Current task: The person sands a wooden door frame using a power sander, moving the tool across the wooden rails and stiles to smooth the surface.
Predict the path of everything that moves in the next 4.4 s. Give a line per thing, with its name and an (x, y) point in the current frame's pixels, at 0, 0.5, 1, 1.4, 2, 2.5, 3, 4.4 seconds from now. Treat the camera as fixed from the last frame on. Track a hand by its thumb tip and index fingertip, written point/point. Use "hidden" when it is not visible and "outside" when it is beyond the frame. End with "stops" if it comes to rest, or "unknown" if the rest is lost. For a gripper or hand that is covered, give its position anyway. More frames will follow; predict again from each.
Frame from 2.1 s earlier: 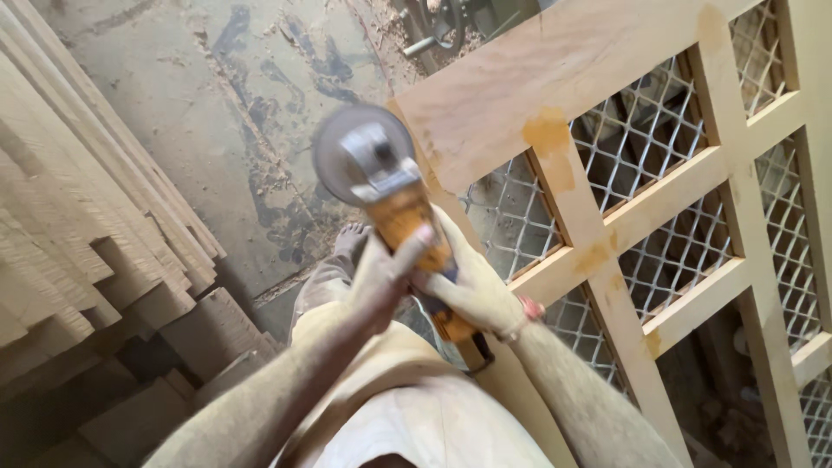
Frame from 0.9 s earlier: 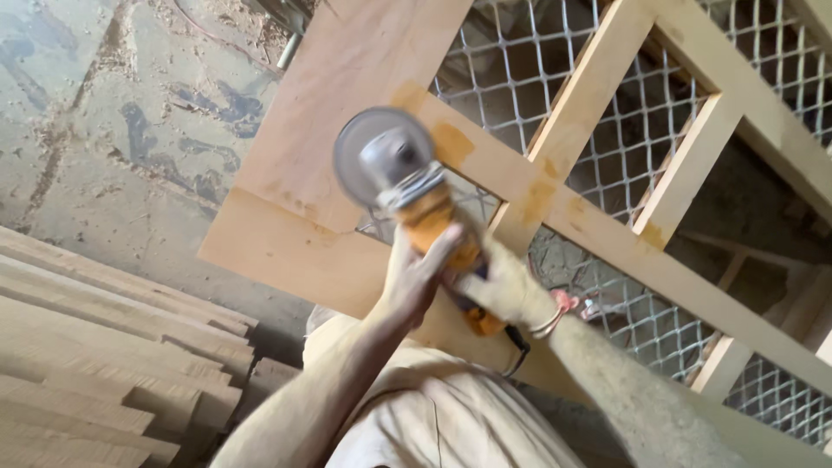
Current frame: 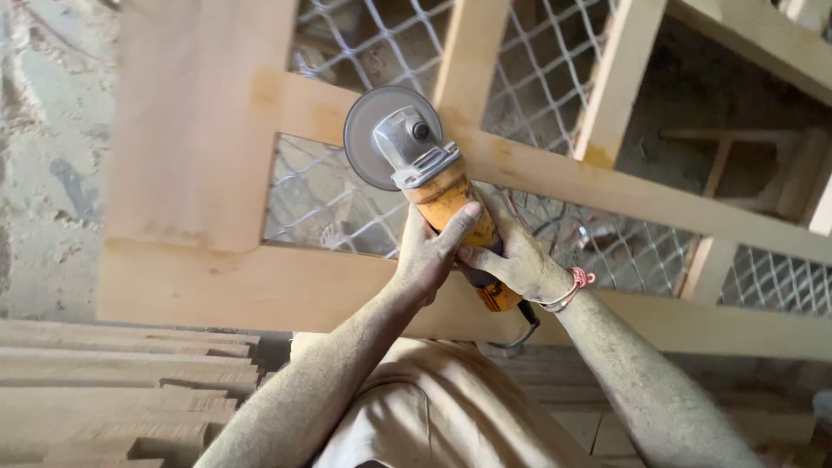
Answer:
orange corded disc sander: (439, 195) (571, 230) (662, 251) (626, 242) (623, 245) (634, 173) (687, 6) (649, 244)
left hand: (468, 208)/(452, 186) (605, 244)/(579, 221) (701, 269)/(665, 245) (664, 258)/(635, 237) (656, 262)/(631, 239) (663, 184)/(625, 163) (716, 10)/(699, 18) (676, 262)/(644, 240)
right hand: (456, 253)/(461, 181) (581, 277)/(587, 225) (657, 296)/(660, 268) (624, 287)/(628, 250) (626, 289)/(628, 255) (647, 219)/(644, 178) (691, 50)/(682, 22) (637, 291)/(645, 265)

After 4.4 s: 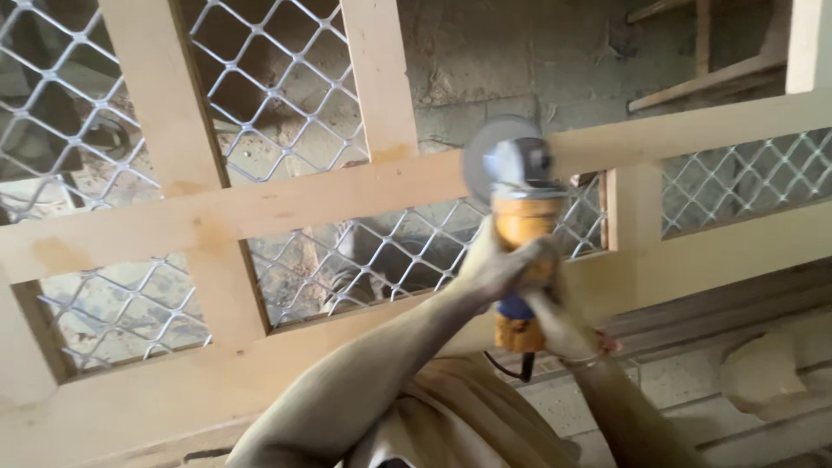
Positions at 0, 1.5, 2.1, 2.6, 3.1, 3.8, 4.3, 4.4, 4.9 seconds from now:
orange corded disc sander: (524, 221) (638, 208) (469, 230) (479, 231) (687, 194) (804, 170) (611, 213) (578, 221) (377, 246)
left hand: (543, 242)/(517, 218) (476, 218)/(442, 145) (489, 267)/(476, 239) (510, 244)/(488, 215) (733, 201)/(675, 196) (670, 256)/(654, 173) (637, 227)/(615, 220) (599, 236)/(576, 223) (395, 259)/(383, 234)
right hand: (527, 280)/(539, 241) (639, 247)/(628, 231) (485, 288)/(486, 233) (494, 282)/(497, 220) (690, 247)/(694, 213) (797, 201)/(791, 187) (610, 260)/(632, 215) (577, 274)/(594, 226) (388, 304)/(397, 241)

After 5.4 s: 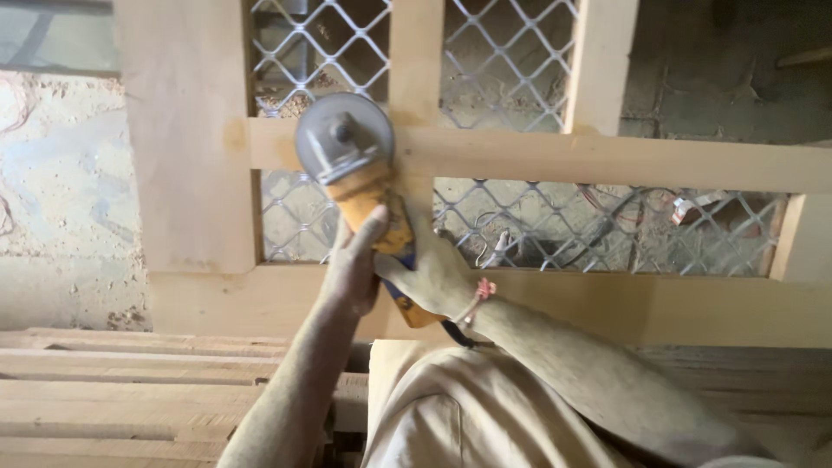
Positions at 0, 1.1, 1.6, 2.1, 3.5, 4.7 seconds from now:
orange corded disc sander: (365, 200) (529, 219) (670, 230) (568, 216) outside (806, 247)
left hand: (379, 215)/(375, 189) (558, 232)/(544, 202) (711, 244)/(685, 216) (597, 231)/(580, 211) outside (633, 200)/(614, 102)
right hand: (379, 265)/(406, 205) (545, 268)/(555, 210) (681, 286)/(677, 264) (577, 272)/(580, 231) outside (809, 284)/(783, 269)

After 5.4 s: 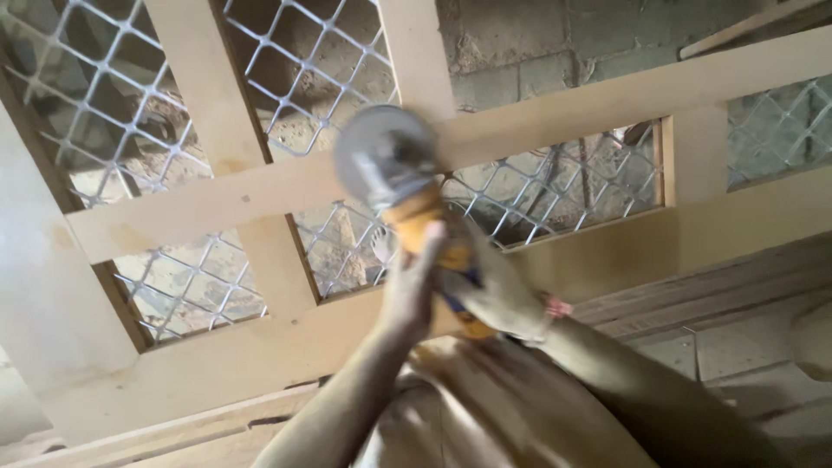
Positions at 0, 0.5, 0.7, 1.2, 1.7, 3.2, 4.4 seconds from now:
orange corded disc sander: (416, 218) (369, 227) (489, 215) (697, 177) (577, 191) (464, 81) (248, 46)
left hand: (433, 231)/(435, 213) (388, 240)/(393, 220) (505, 220)/(490, 189) (504, 178)/(458, 91) (552, 276)/(495, 216) (484, 79)/(475, 63) (243, 29)/(258, 29)
right hand: (436, 275)/(440, 208) (402, 287)/(410, 217) (509, 265)/(509, 230) (705, 216)/(681, 205) (583, 243)/(578, 219) (486, 139)/(492, 68) (299, 82)/(287, 26)

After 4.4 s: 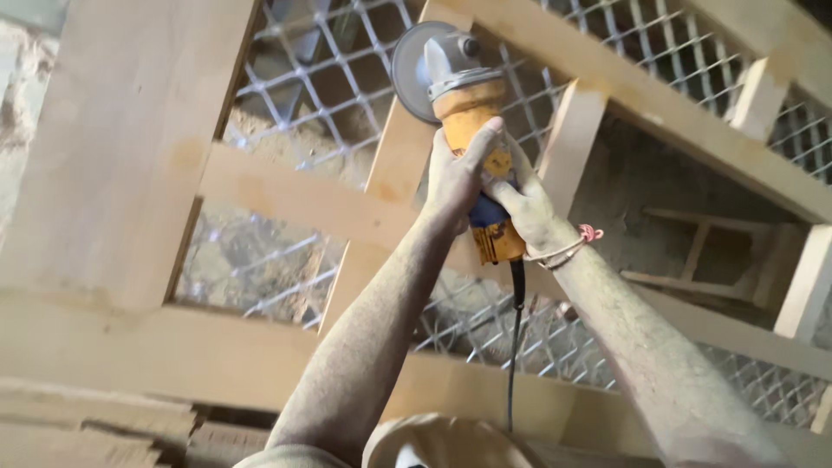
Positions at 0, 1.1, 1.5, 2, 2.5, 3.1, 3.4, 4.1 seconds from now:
orange corded disc sander: (469, 125) (390, 388) (395, 417) (317, 264) (285, 242) (495, 312) (579, 345) (725, 389)
left hand: (497, 124)/(481, 119) (414, 408)/(404, 367) (416, 434)/(412, 397) (322, 283)/(327, 244) (294, 259)/(303, 227) (518, 329)/(503, 293) (607, 366)/(585, 330) (558, 321)/(567, 232)
right hand: (488, 171)/(496, 129) (414, 449)/(417, 383) outside/(433, 406) (342, 318)/(355, 259) (314, 308)/(328, 240) (502, 362)/(518, 306) (586, 393)/(591, 351) (728, 410)/(700, 403)

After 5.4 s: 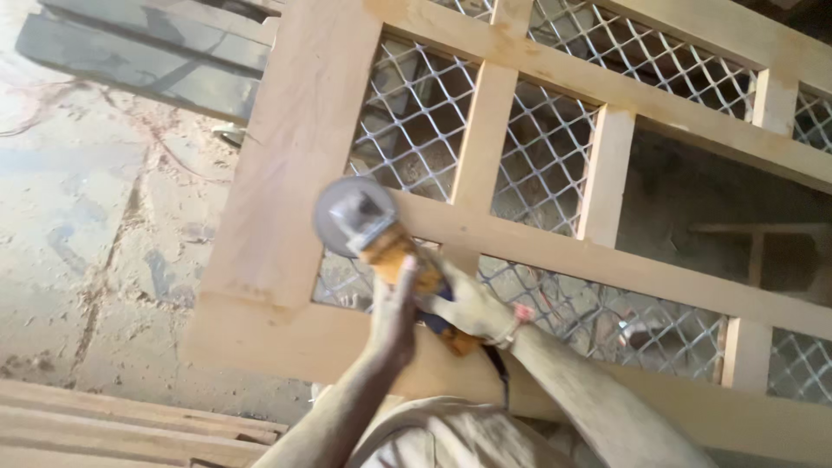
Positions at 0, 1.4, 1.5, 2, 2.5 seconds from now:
orange corded disc sander: (390, 254) (581, 93) (602, 99) (701, 150) (569, 80)
left hand: (408, 259)/(407, 248) (605, 90)/(584, 97) (627, 95)/(613, 104) (735, 151)/(708, 157) (594, 75)/(585, 83)
right hand: (416, 300)/(415, 249) (598, 123)/(591, 112) (618, 131)/(612, 120) (714, 182)/(706, 167) (576, 116)/(572, 97)

